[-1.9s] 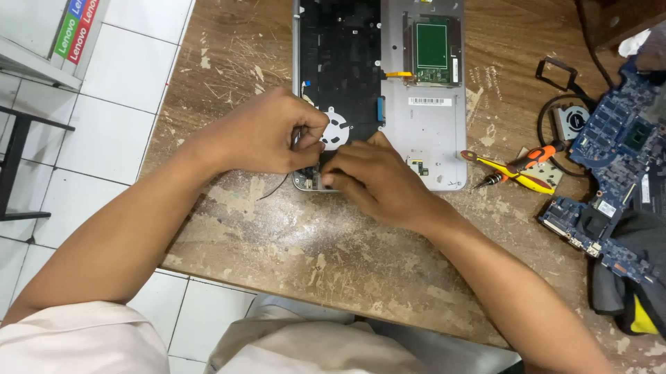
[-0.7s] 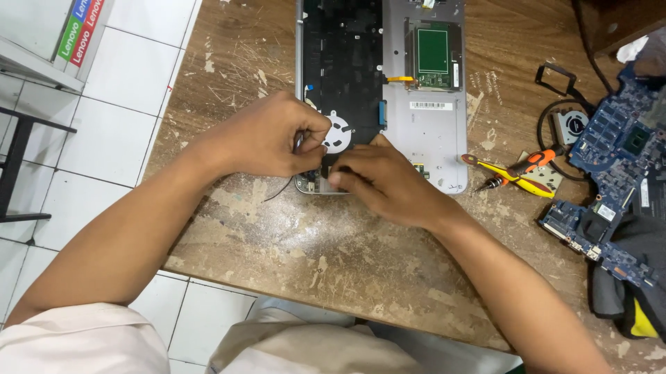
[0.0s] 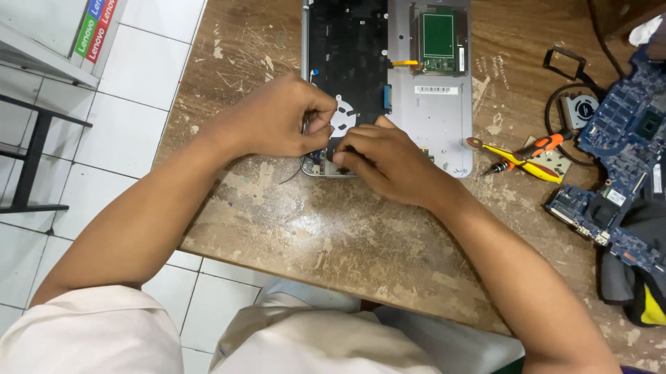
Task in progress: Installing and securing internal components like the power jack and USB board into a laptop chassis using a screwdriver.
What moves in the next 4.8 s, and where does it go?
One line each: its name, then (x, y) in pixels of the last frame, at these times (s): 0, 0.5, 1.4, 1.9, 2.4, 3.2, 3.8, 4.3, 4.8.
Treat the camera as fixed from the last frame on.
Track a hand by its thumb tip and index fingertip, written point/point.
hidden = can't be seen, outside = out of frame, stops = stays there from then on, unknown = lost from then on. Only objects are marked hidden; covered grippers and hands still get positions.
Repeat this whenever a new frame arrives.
small black screwdriver: (334, 149) (351, 153) (355, 150) (344, 155) (333, 159) (332, 158) hidden hidden hidden
right hand: (336, 156)/(338, 166) (342, 164)/(350, 177) (350, 156)/(347, 167) (334, 173)/(342, 175) (333, 168)/(327, 167) (330, 170)/(326, 170) (332, 165)/(339, 170) (328, 176)/(332, 179) (336, 167)/(342, 178)

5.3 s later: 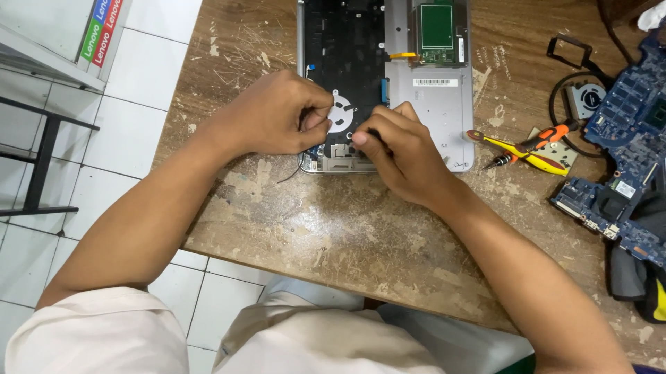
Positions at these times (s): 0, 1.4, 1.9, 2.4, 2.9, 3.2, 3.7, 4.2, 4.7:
small black screwdriver: (361, 139) hidden (406, 117) hidden hidden hidden (373, 150) hidden hidden
right hand: (355, 134)/(357, 150) (344, 174)/(344, 171) (388, 116)/(381, 127) (351, 165)/(358, 162) (348, 168)/(355, 170) (346, 161)/(349, 157) (359, 154)/(362, 158) (343, 166)/(349, 159) (322, 174)/(332, 174)

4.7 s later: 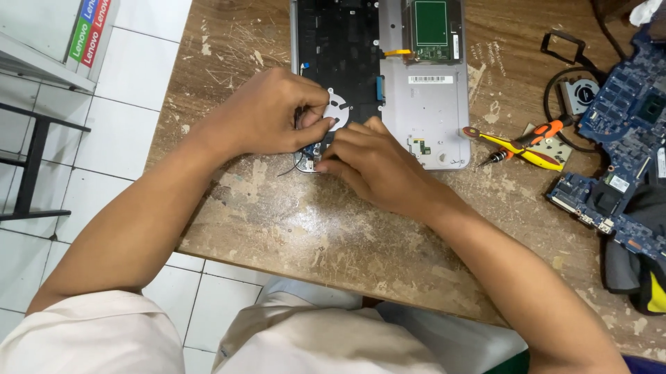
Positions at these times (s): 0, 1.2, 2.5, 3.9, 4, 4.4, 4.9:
left hand: (327, 121)/(300, 132) (325, 120)/(299, 132) (327, 125)/(298, 134) (329, 101)/(280, 125) (329, 102)/(284, 125) (334, 104)/(295, 126) (335, 103)/(291, 122)
right hand: (318, 173)/(328, 172) (321, 160)/(320, 156) (331, 148)/(336, 151) (325, 162)/(345, 165) (333, 152)/(357, 164) (329, 162)/(344, 164) (332, 164)/(332, 161)

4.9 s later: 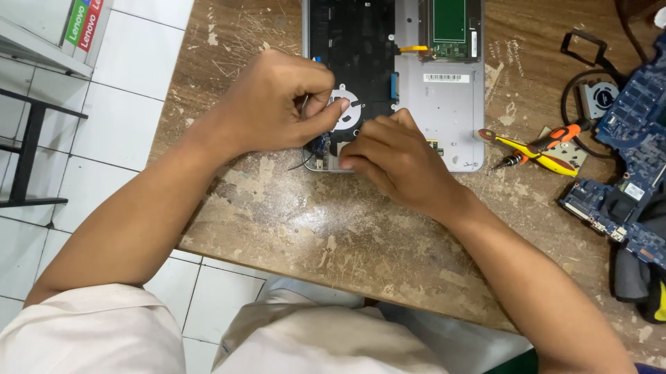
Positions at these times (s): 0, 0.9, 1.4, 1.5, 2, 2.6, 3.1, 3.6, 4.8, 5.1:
small black screwdriver: (341, 143) (361, 133) (345, 141) (338, 145) (337, 146) (331, 147) (333, 119) (327, 142) (417, 149) (386, 155)
bundle of thin black wires: (308, 155) (300, 166) (289, 143) (290, 139) (293, 141) (294, 141) (292, 140) (292, 140) hidden hidden
left hand: (349, 102)/(304, 121) (323, 163)/(282, 134) (292, 167)/(267, 153) (292, 171)/(273, 165) (279, 171)/(275, 167) (280, 167)/(276, 163) (279, 167)/(273, 164) (282, 169)/(272, 167) (352, 149)/(321, 123) (352, 170)/(350, 136)
right hand: (343, 165)/(343, 161) (349, 137)/(339, 129) (343, 141)/(336, 145) (339, 147)/(328, 134) (333, 149)/(329, 155) (327, 148)/(322, 148) (338, 127)/(328, 116) (327, 142)/(321, 141) (411, 148)/(404, 139) (381, 160)/(384, 156)

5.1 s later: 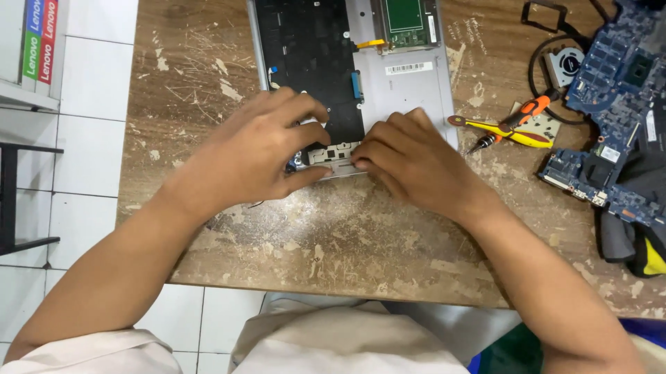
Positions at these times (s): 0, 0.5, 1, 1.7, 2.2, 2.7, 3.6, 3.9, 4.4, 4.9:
silver laptop chassis: (354, 71) (357, 73) (361, 75) (359, 75) (356, 71) (358, 73) (339, 82) (341, 79) (346, 73) (346, 73)
small black screwdriver: (361, 157) (390, 151) (387, 158) (398, 141) (395, 139) (390, 152) (378, 158) (376, 163) hidden hidden
left hand: (329, 177)/(322, 143) (331, 191)/(338, 153) (324, 189)/(340, 159) (326, 189)/(344, 172) (327, 191)/(341, 177) (328, 187)/(337, 175) (329, 138)/(306, 128) (350, 150)/(322, 144) (360, 177)/(339, 167) (353, 183)/(337, 184)
right hand: (357, 163)/(360, 157) (384, 159)/(377, 162) (376, 170)/(373, 174) (388, 148)/(382, 152) (384, 145)/(375, 151) (381, 159)/(385, 166) (372, 161)/(373, 159) (369, 165)/(371, 158) (373, 157)/(380, 151) (369, 164)/(376, 156)

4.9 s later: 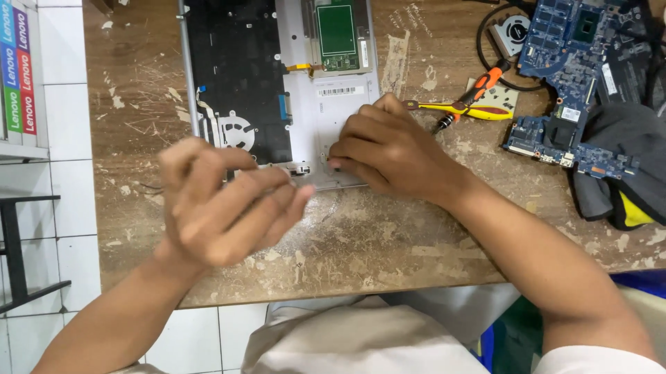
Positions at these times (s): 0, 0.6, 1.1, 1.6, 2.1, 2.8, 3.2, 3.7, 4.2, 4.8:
small black screwdriver: hidden hidden hidden (339, 161) (349, 156) (356, 166) (357, 172) (354, 177) (355, 176) (389, 109)
left hand: (305, 188)/(293, 191) (333, 182)/(320, 161) (331, 168)/(324, 158) (326, 170)/(319, 159) (323, 188)/(322, 153) (322, 193)/(326, 144) (322, 194)/(326, 147) (324, 194)/(327, 147) (324, 194)/(327, 147) (323, 197)/(330, 152)
right hand: (329, 165)/(336, 156) (329, 172)/(338, 170) (346, 140)/(360, 146) (338, 170)/(333, 167) (331, 165)/(324, 158) (334, 172)/(333, 167) (333, 181)/(332, 174) (332, 186)/(328, 180) (333, 185)/(329, 179) (376, 118)/(370, 96)

